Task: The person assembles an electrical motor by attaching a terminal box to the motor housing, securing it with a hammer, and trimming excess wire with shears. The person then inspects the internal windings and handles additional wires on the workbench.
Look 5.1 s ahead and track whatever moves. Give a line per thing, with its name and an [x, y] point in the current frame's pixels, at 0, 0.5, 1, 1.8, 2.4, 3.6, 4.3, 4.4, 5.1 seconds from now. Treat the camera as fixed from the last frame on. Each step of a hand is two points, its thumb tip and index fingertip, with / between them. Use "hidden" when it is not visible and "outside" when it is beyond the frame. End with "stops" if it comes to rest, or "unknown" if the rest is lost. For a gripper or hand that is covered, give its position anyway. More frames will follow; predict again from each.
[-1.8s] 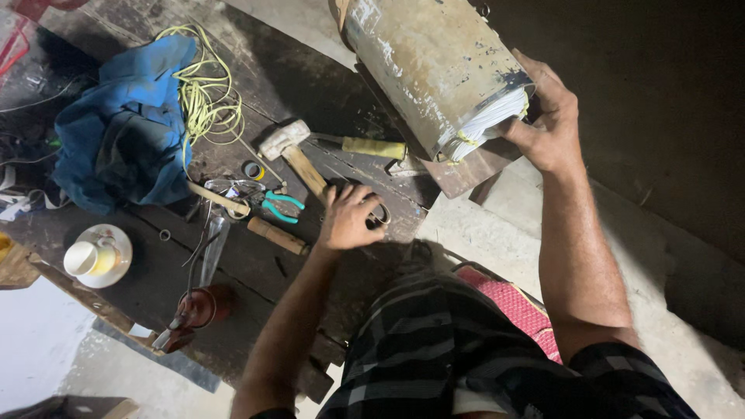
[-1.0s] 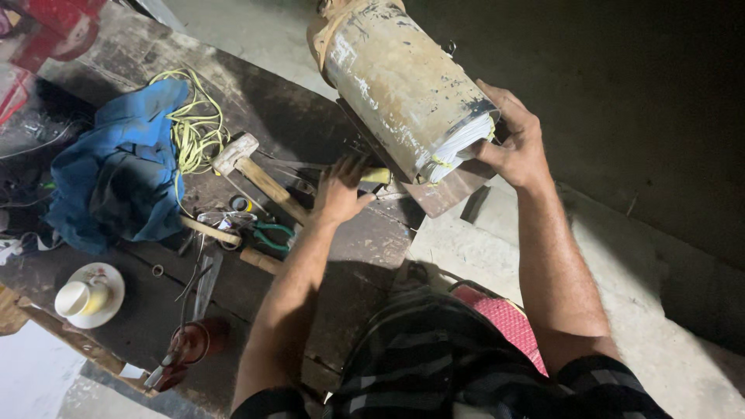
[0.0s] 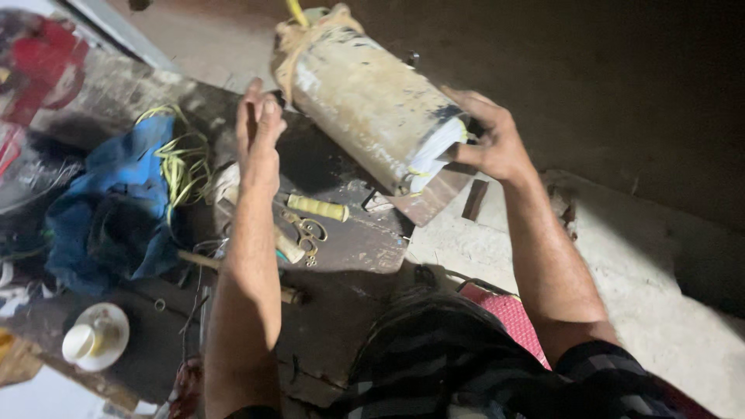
cylindrical motor housing with wires: [370, 102] [368, 106] [373, 122] [360, 121] [387, 285] [323, 404] outside outside outside
orange oil can: [190, 382] [190, 382] [190, 382] [190, 382] [190, 382] [190, 382] [195, 373] [188, 368] [157, 333]
left hand: [267, 110]/[256, 87] [226, 57]/[272, 52] [275, 59]/[308, 50] [191, 128]/[205, 77] [221, 384]/[226, 313] [253, 379]/[251, 373] [202, 380]/[184, 388] [191, 376]/[181, 390] [171, 349]/[151, 340]
right hand: [446, 153]/[444, 95] [447, 156]/[448, 102] [428, 121]/[443, 83] [430, 77]/[441, 69] [451, 186]/[458, 179] outside outside outside outside/[263, 385]

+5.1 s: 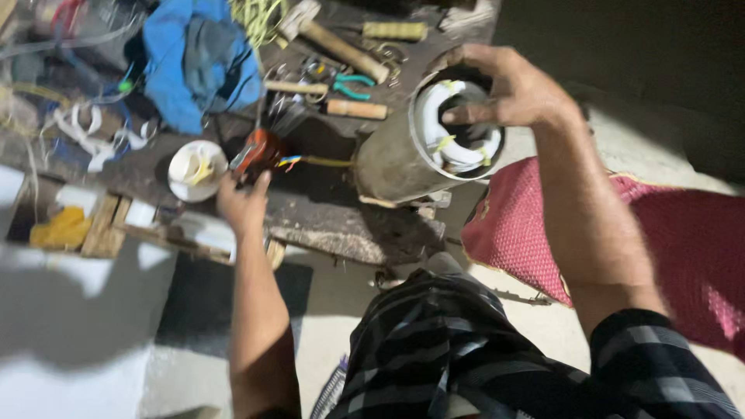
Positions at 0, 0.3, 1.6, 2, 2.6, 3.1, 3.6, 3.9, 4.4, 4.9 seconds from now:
cylindrical motor housing with wires: [428, 142] [431, 131] [454, 125] [450, 116] [448, 105] [458, 115] [476, 124] stops
orange oil can: [258, 152] [271, 132] stops
left hand: [266, 178]/[244, 173] [287, 173]/[273, 161] [431, 122]/[421, 95] [434, 107]/[413, 71] [431, 86]/[425, 46] [446, 98]/[440, 56] [487, 93]/[481, 59] [487, 100]/[489, 64] [500, 102]/[505, 59] [506, 106]/[506, 62]
right hand: [453, 120]/[439, 74] [506, 78]/[463, 71] [481, 93]/[454, 89] [488, 86]/[449, 86] [492, 87]/[455, 78] [499, 101]/[458, 90] [506, 119]/[463, 107] [497, 126]/[465, 113] stops

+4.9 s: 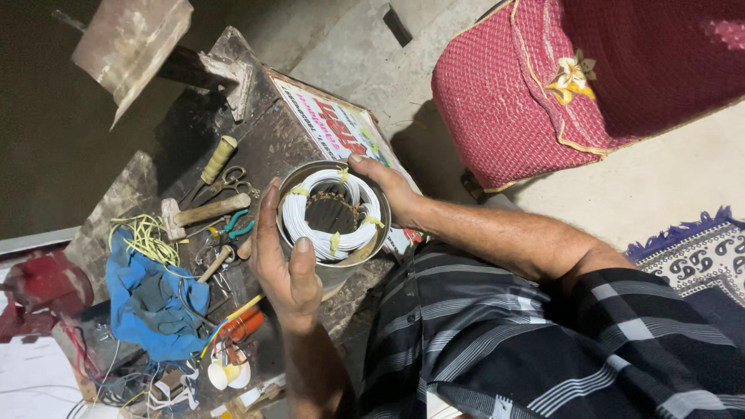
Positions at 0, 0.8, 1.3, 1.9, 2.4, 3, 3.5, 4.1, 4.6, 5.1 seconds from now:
cylindrical motor housing with wires: [331, 216] [347, 218] [362, 225] [363, 226] [365, 224] [373, 221] [378, 213] [378, 214] [378, 215] [352, 229]
left hand: [303, 241]/[271, 190] [318, 248]/[290, 196] [326, 258]/[298, 202] [312, 254]/[297, 202] [320, 253]/[300, 202] [337, 245]/[314, 196] [348, 233]/[323, 185] [346, 237]/[322, 188] [343, 238]/[318, 191] [288, 264]/[277, 214]
right hand: [356, 159]/[332, 170] [371, 158]/[350, 174] [385, 161]/[361, 175] [389, 159]/[364, 172] [393, 160]/[364, 170] [397, 159]/[370, 176] [400, 153]/[372, 172] [400, 153]/[372, 172] [400, 152]/[372, 171] [378, 152]/[353, 165]

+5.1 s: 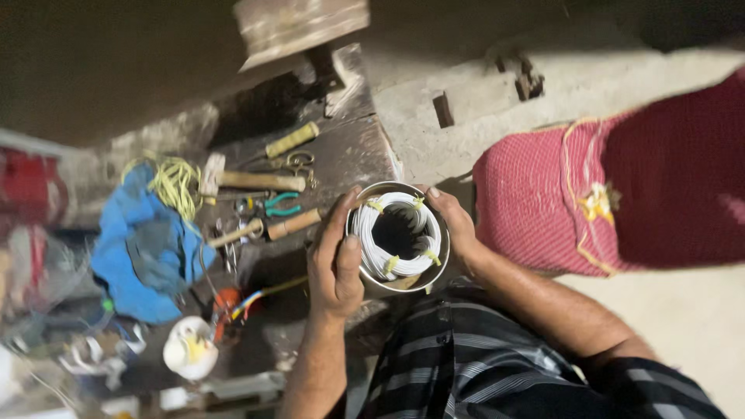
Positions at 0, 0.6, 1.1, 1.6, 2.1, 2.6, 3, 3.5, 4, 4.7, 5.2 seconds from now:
cylindrical motor housing with wires: [393, 240] [373, 245] [327, 296] [325, 300] [319, 292] [320, 293] [326, 289] [377, 249] [411, 237] [351, 286] [350, 281]
left hand: [351, 239]/[352, 196] [314, 250]/[319, 210] [282, 323]/[289, 310] [242, 309]/[249, 301] [263, 317]/[265, 308] [274, 330]/[271, 325] [304, 296]/[309, 283] [328, 259]/[341, 243] [333, 246]/[355, 226] [288, 317]/[298, 297] [276, 322]/[280, 304]
right hand: [434, 190]/[402, 193] [413, 177]/[400, 188] [361, 328]/[333, 264] [352, 320]/[351, 277] [338, 299]/[341, 269] [329, 304]/[343, 263] [337, 305]/[348, 267] [369, 309]/[367, 271] [456, 242]/[472, 221] [405, 259]/[412, 246] [411, 222]/[419, 227]

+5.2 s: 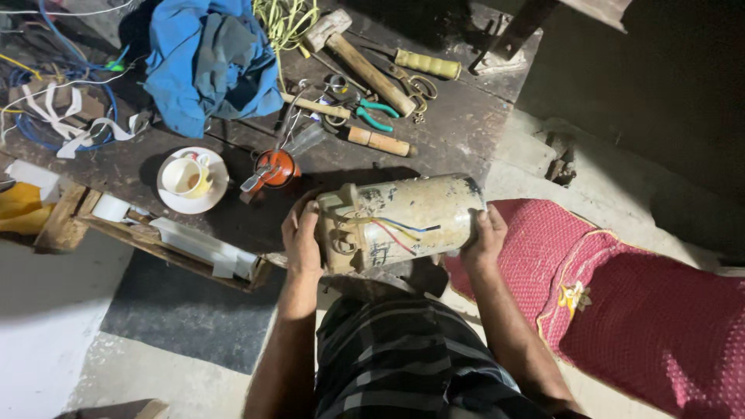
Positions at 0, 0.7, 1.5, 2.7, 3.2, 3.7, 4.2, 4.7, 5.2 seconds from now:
cylindrical motor housing with wires: [398, 221] [416, 203] stops
brass-handled shears: [407, 79] [407, 79] [422, 76] [492, 289] [487, 295] [451, 265] [444, 261] [445, 251] [442, 251]
orange oil can: [274, 170] [274, 170] [274, 170] [222, 66] [229, 72] stops
left hand: [310, 205]/[317, 192] [302, 255]/[292, 241] [268, 221]/[216, 199] [237, 83]/[209, 51] [250, 92]/[231, 83] [419, 221]/[423, 204] [409, 227]/[412, 217] [414, 230]/[413, 219] [414, 235]/[413, 224]
right hand: [484, 214]/[478, 222] [435, 92]/[435, 83] [433, 98]/[445, 69] [511, 348]/[528, 341] [453, 350]/[465, 307] [429, 311]/[441, 283] [423, 318]/[448, 293] [423, 309]/[443, 291] [419, 289]/[445, 283]

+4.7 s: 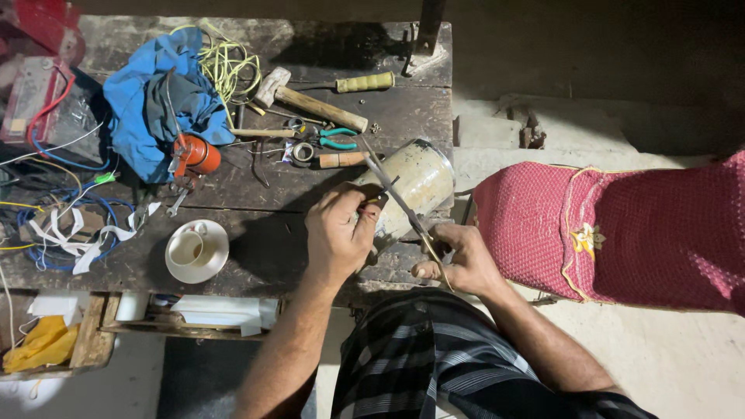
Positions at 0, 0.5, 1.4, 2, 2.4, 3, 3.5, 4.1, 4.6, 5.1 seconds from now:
brass-handled shears: [413, 219] [411, 220] [399, 213] [514, 113] [457, 188] [390, 216] [387, 216] [392, 211] [390, 207] [390, 206]
left hand: [373, 204]/[369, 196] [375, 207]/[371, 199] [385, 203]/[358, 205] [365, 202]/[344, 190] [344, 202]/[337, 196] [340, 194]/[338, 187] [345, 196]/[340, 192] [369, 203]/[354, 204] [368, 197]/[357, 202] [359, 197]/[348, 198]
right hand: [417, 276]/[432, 258] [408, 262]/[429, 250] [409, 243]/[426, 240] [474, 158]/[487, 170] [441, 223]/[458, 208] [387, 269]/[420, 246] [383, 261]/[416, 248] [385, 253]/[421, 245] [379, 246]/[415, 239] [385, 245]/[420, 235]

